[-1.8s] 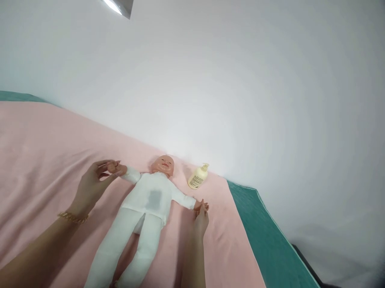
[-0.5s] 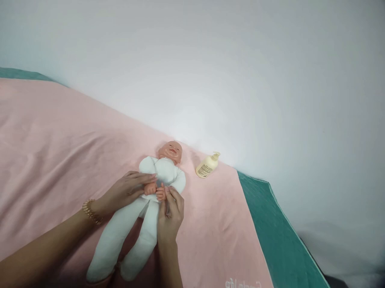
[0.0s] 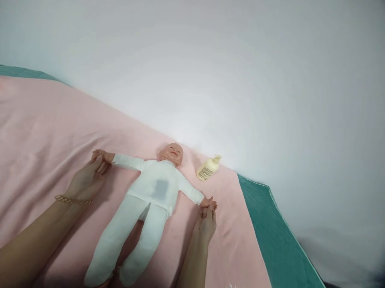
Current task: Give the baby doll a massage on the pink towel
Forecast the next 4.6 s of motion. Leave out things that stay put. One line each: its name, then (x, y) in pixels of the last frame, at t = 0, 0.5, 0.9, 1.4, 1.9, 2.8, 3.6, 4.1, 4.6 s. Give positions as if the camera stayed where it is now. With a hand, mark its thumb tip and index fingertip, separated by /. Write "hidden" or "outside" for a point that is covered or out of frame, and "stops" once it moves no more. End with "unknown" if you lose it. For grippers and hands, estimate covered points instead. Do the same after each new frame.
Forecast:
left hand: (106, 155)/(109, 158) (113, 158)/(116, 152) (146, 189)/(152, 185) (149, 192)/(156, 190) (110, 157)/(111, 158) (143, 183)/(145, 176) (145, 187)/(151, 176) (108, 159)/(109, 158) (120, 162)/(123, 152)
right hand: (212, 202)/(212, 200) (207, 200)/(213, 197) (173, 201)/(176, 192) (165, 200)/(164, 195) (207, 203)/(213, 199) (190, 199)/(201, 193) (174, 197)/(179, 187) (207, 200)/(210, 197) (208, 199)/(214, 196)

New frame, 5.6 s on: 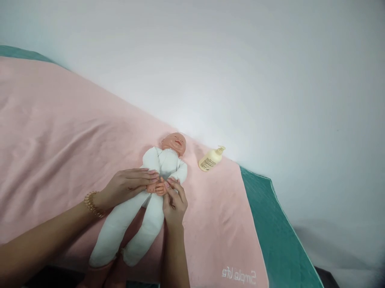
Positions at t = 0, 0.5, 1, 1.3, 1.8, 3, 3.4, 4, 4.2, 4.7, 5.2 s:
left hand: (148, 185)/(157, 182) (106, 146)/(111, 138) (108, 146)/(112, 140) (133, 161)/(130, 153) (148, 185)/(156, 181) (104, 145)/(114, 150) (119, 152)/(120, 145) (148, 184)/(157, 181) (147, 184)/(157, 182) (135, 164)/(134, 156) (96, 142)/(103, 143)
right hand: (169, 189)/(166, 183) (208, 191)/(212, 187) (209, 191)/(214, 188) (202, 188)/(211, 187) (169, 191)/(166, 185) (209, 191)/(212, 187) (205, 190)/(211, 185) (167, 190)/(165, 182) (166, 190)/(164, 182) (194, 188)/(202, 183) (207, 194)/(211, 191)

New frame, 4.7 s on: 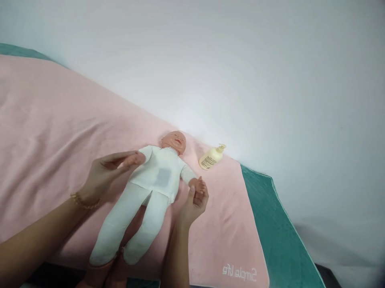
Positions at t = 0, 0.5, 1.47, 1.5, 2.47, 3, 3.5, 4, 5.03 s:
left hand: (135, 162)/(134, 154) (96, 141)/(102, 141) (148, 180)/(155, 175) (148, 180)/(155, 175) (108, 143)/(112, 142) (123, 132)/(129, 128) (161, 128)/(157, 132) (160, 129)/(157, 130) unknown
right hand: (195, 186)/(203, 181) (208, 192)/(212, 189) (166, 186)/(166, 181) (165, 186)/(165, 181) (207, 194)/(210, 190) (208, 179)/(208, 174) (204, 143)/(208, 142) (200, 147)/(204, 145) (182, 204)/(191, 193)

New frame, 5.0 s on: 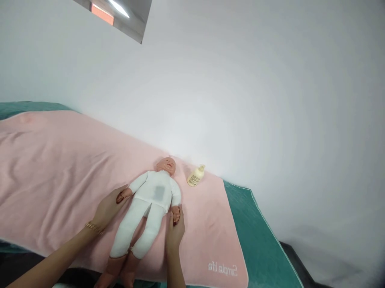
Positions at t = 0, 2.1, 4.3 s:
right hand: (174, 213)/(181, 205) (188, 202)/(190, 197) (173, 205)/(176, 201)

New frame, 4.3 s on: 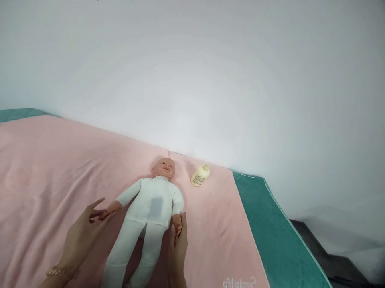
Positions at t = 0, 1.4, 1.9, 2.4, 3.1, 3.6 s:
left hand: (111, 210)/(103, 198) (125, 169)/(122, 163) unknown
right hand: (172, 222)/(177, 214) (188, 181)/(189, 176) (171, 234)/(179, 221) (183, 211)/(184, 203) unknown

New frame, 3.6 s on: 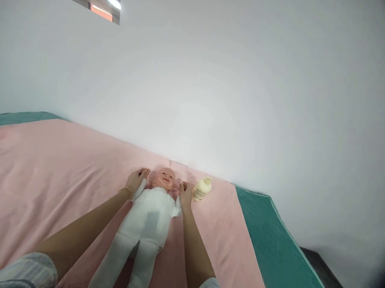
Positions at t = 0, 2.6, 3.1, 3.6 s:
right hand: (182, 180)/(182, 180) (199, 228)/(195, 227) (180, 208)/(182, 205) (198, 226)/(196, 226)

